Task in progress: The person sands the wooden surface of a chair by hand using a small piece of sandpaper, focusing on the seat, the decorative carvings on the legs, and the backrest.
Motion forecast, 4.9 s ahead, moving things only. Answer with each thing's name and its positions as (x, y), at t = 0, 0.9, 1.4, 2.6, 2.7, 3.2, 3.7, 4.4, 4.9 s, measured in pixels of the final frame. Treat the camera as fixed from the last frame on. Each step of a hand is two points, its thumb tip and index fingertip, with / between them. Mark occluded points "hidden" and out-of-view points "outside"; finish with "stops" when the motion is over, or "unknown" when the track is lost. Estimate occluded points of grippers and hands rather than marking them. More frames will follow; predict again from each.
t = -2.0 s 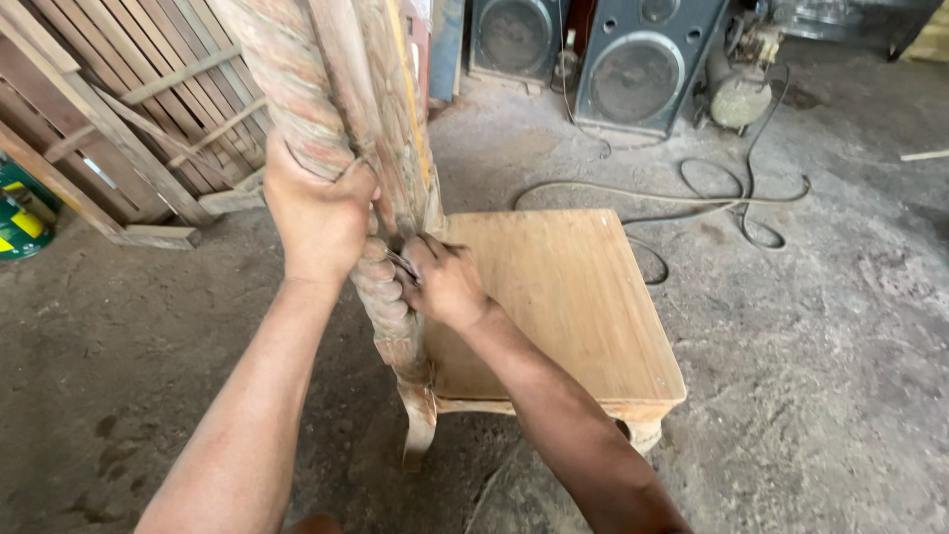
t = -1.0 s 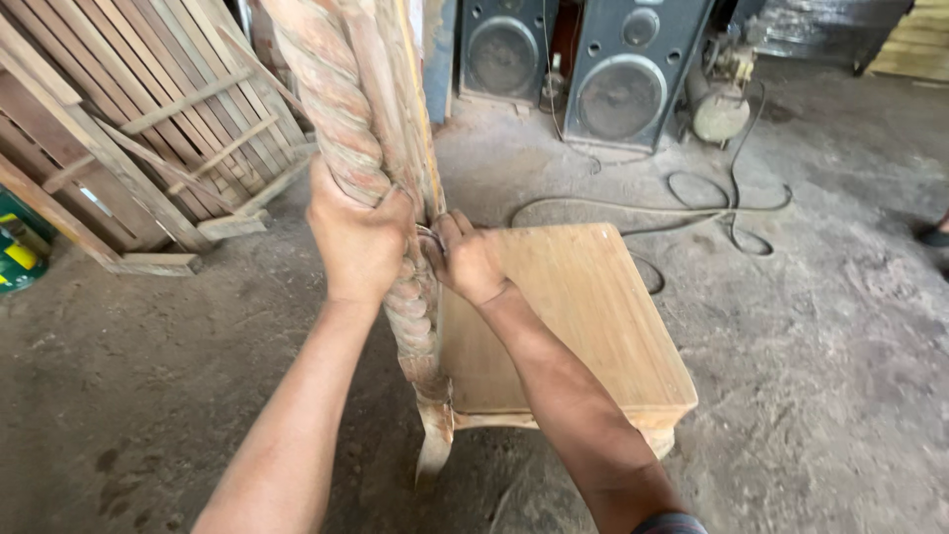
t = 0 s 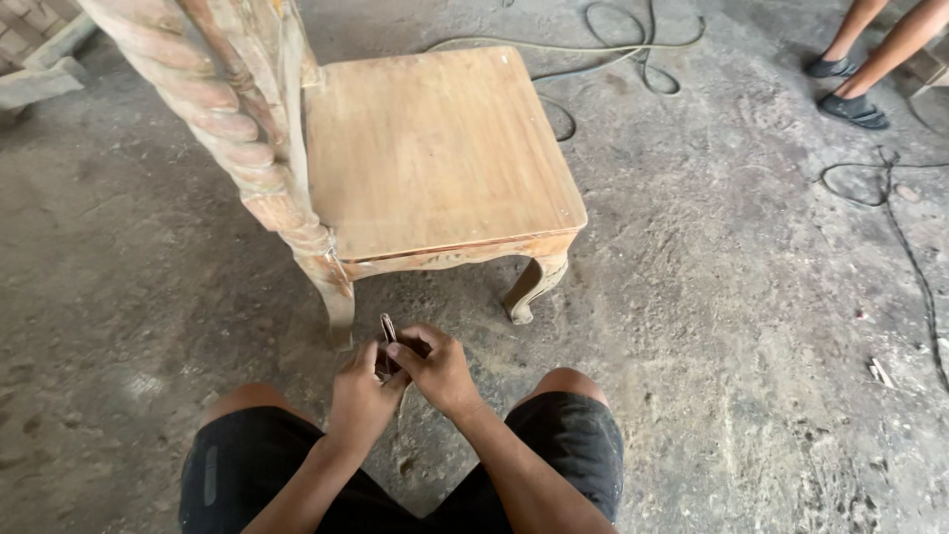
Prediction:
carved wooden chair: (378, 163) (378, 163) (378, 163) (401, 149) (403, 146) stops
folded piece of sandpaper: (389, 341) (423, 326) (538, 305) (604, 214) (607, 221) (611, 235) (621, 205) (603, 208) (585, 202)
left hand: (408, 371)/(389, 337) (406, 336)/(412, 339) (533, 295)/(528, 300) (525, 247)/(536, 185) (526, 248)/(537, 185) (528, 245)/(540, 181) stops
right hand: (396, 345)/(400, 343) (440, 324)/(449, 291) (503, 336)/(546, 277) (596, 216)/(596, 212) (602, 222)/(606, 211) (618, 228)/(619, 211) (605, 217)/(592, 223) (586, 208)/(606, 183) (582, 205)/(589, 187)

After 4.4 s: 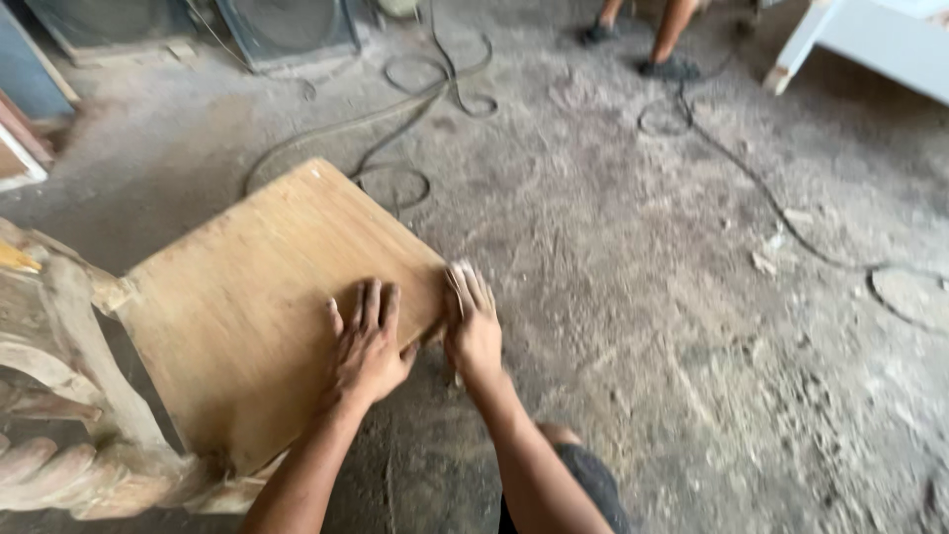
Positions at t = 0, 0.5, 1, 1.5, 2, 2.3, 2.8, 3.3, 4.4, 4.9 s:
carved wooden chair: (237, 319) (235, 318) (228, 311) (228, 313) (225, 317) (226, 321) (222, 344) stops
folded piece of sandpaper: (460, 277) (442, 280) (463, 273) (465, 276) (468, 278) (467, 245) (438, 456) (349, 501) (331, 479) (354, 496)
left hand: (414, 338)/(388, 280) (415, 337)/(388, 278) (409, 336)/(385, 276) (402, 338)/(383, 275) (408, 340)/(383, 277) (413, 338)/(380, 283) (417, 479)/(383, 441) (345, 512)/(336, 500) (313, 522)/(317, 500) (335, 517)/(331, 509)
right hand: (445, 286)/(450, 254) (440, 285)/(437, 265) (461, 278)/(468, 252) (452, 290)/(462, 271) (460, 294)/(462, 279) (475, 283)/(467, 255) (435, 448)/(442, 442) (374, 481)/(366, 458) (354, 452)/(365, 462) (362, 469)/(347, 464)

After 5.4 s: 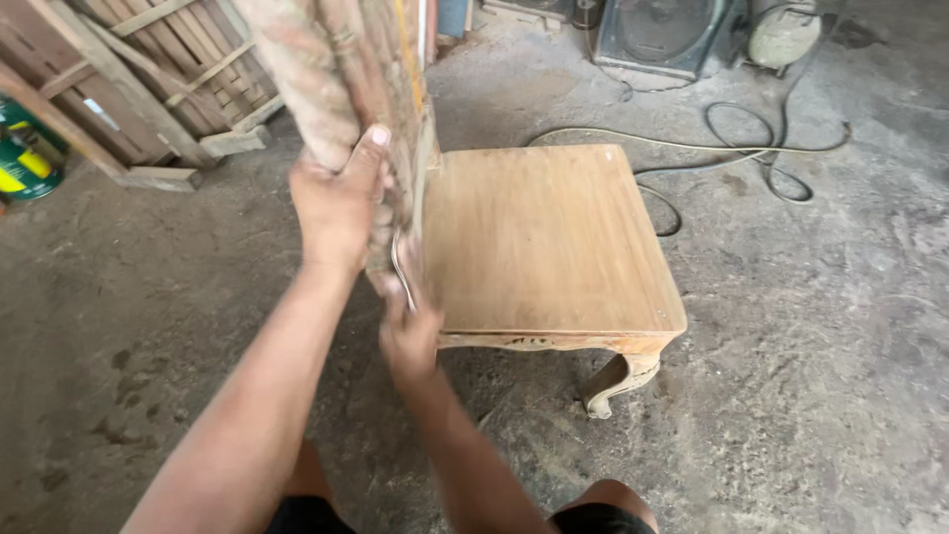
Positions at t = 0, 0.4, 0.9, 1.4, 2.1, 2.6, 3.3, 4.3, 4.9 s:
carved wooden chair: (482, 245) (484, 233) (470, 209) (501, 178) (511, 188) (502, 180) (510, 175) (502, 173) (509, 194)
folded piece of sandpaper: (403, 271) (419, 262) (412, 216) (383, 185) (410, 235) (385, 202) (395, 185) (415, 192) (453, 334)
left hand: (375, 151)/(350, 150) (389, 178)/(389, 173) (383, 62)/(372, 58) (416, 32)/(412, 26) (412, 28)/(406, 18) (405, 20)/(396, 16) (410, 17)/(403, 12) (403, 27)/(398, 15) (416, 25)/(411, 28)
right hand: (402, 278)/(404, 246) (412, 269)/(408, 259) (412, 247)/(396, 225) (390, 219)/(379, 178) (400, 228)/(409, 221) (385, 209)/(375, 178) (415, 212)/(407, 194) (435, 197)/(418, 173) (439, 322)/(473, 323)

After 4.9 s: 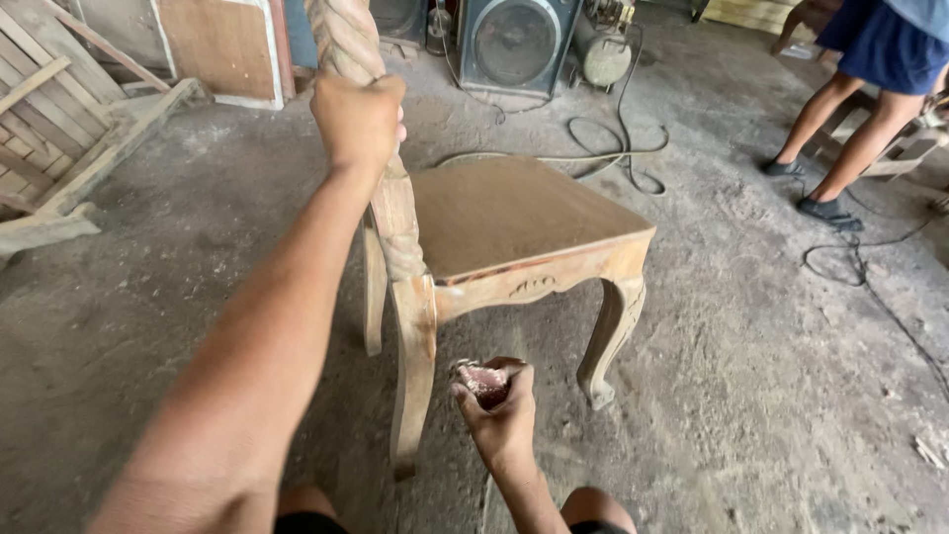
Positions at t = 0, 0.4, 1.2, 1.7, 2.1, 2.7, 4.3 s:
carved wooden chair: (467, 230) (466, 225) (463, 202) (455, 198) (454, 190) (455, 192) (496, 199)
folded piece of sandpaper: (483, 383) (504, 313) (433, 296) (440, 338) (440, 298) (452, 281) (624, 224)
left hand: (391, 81)/(381, 84) (396, 91)/(360, 73) (402, 105)/(361, 90) (399, 102)/(356, 84) (399, 108)/(348, 83) (401, 118)/(353, 92) (410, 118)/(382, 94)
right hand: (466, 375)/(497, 364) (511, 322)/(513, 322) (431, 326)/(430, 289) (425, 335)/(428, 300) (418, 312)/(426, 281) (447, 297)/(440, 264) (606, 231)/(608, 227)

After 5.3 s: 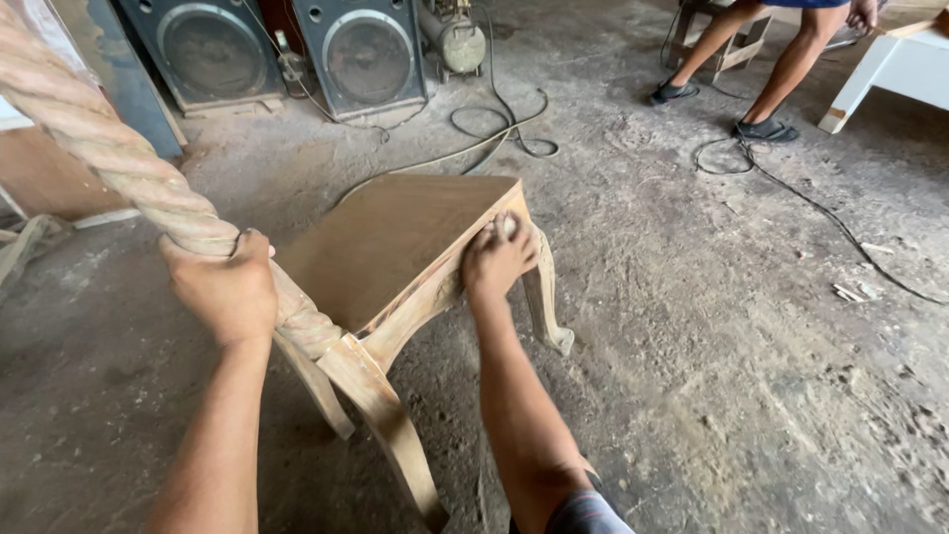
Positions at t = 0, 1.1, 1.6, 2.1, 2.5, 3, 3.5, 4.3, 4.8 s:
carved wooden chair: (378, 267) (373, 273) (365, 284) (344, 288) (341, 299) (334, 297) (328, 291) (330, 292) hidden
folded piece of sandpaper: (504, 225) (478, 283) (479, 276) (517, 296) (425, 313) (384, 350) (377, 355) (340, 397) (358, 402)
left hand: (244, 235)/(193, 222) (249, 240)/(192, 227) (242, 238)/(183, 225) (221, 237)/(152, 227) (221, 243)/(144, 232) (233, 244)/(165, 232) (227, 242)/(157, 233) (201, 233)/(136, 221) unknown
right hand: (477, 244)/(485, 231) (471, 274)/(481, 255) (473, 270)/(459, 269) (536, 279)/(513, 281) (397, 327)/(407, 301) (379, 352)/(393, 324) (363, 366)/(370, 337) (329, 446)/(334, 412) (343, 448)/(357, 414)

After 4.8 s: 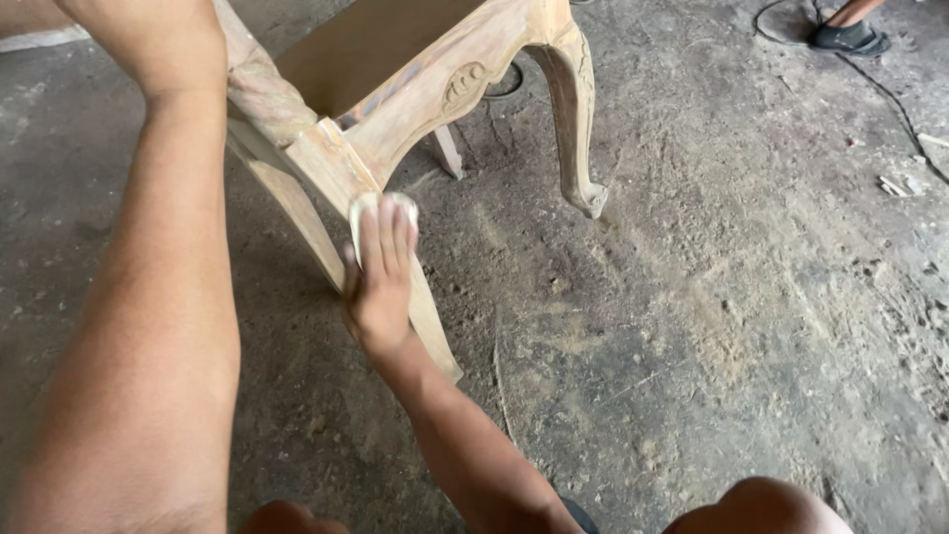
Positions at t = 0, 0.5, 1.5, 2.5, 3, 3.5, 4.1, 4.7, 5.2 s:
carved wooden chair: hidden hidden (335, 65) (329, 48) (324, 51) (377, 60) (343, 120) (400, 121) (321, 60)
folded piece of sandpaper: (380, 223) (402, 258) (347, 202) (436, 342) (443, 299) (376, 182) (622, 184) hidden hidden
right hand: (364, 271)/(380, 235) (390, 255)/(401, 229) (357, 248)/(364, 215) (424, 310)/(416, 311) (468, 279)/(444, 286) (393, 196)/(385, 162) (627, 176)/(611, 151) (632, 190)/(641, 186) (556, 82)/(568, 84)

